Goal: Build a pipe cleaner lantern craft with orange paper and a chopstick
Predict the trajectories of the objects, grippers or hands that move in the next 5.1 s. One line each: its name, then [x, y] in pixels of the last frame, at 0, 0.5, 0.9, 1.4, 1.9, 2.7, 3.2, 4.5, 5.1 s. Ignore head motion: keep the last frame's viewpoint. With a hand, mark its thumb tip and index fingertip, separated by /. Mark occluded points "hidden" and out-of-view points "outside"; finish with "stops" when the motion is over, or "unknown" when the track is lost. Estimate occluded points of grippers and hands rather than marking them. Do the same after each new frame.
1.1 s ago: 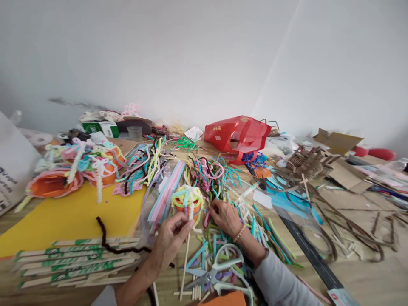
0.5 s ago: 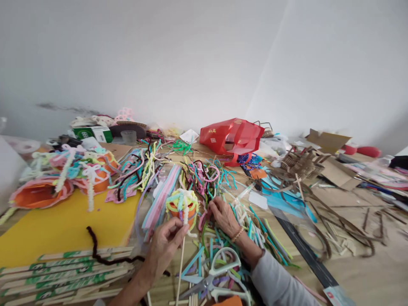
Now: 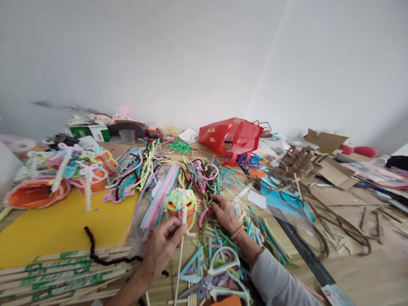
long pale green pipe cleaner: hidden hidden hidden [211, 200] [209, 220] [198, 229] [193, 238] [199, 233] [195, 235]
left hand: [187, 227]/[180, 237] [188, 226]/[180, 237] [187, 227]/[180, 237] [186, 226]/[180, 237] [187, 227]/[181, 238] [199, 230]/[198, 233] [198, 232]/[197, 239] [200, 251]/[196, 249] [198, 242]/[197, 254]
right hand: [212, 203]/[209, 199] [213, 199]/[213, 206] [210, 205]/[208, 204] [217, 203]/[219, 210] [219, 231]/[222, 243] [194, 233]/[205, 241] [195, 256]/[200, 258] [217, 203]/[212, 201] [211, 224]/[207, 227]

